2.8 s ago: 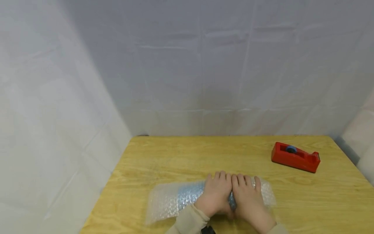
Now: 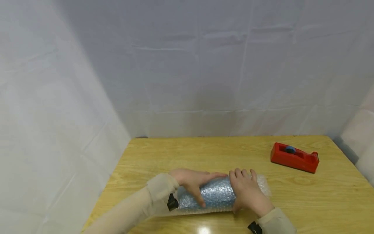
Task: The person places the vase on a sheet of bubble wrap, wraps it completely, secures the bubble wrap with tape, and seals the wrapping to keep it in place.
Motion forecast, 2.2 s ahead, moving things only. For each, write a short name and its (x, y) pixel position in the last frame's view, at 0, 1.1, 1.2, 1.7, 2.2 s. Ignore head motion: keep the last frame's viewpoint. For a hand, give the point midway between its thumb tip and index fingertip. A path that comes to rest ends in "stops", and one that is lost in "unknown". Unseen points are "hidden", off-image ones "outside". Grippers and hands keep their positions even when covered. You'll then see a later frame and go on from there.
right hand: (224, 193) (227, 192) (229, 196) (232, 198) (230, 188)

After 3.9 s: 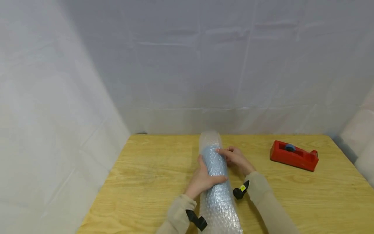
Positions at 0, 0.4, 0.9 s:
left hand: (206, 163) (206, 160) (211, 156)

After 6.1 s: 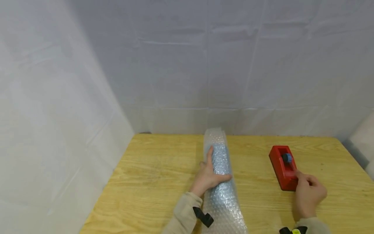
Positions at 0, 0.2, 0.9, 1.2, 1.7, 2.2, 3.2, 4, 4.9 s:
right hand: (287, 170) (288, 170) (295, 183) (296, 181) (291, 179) (294, 182) stops

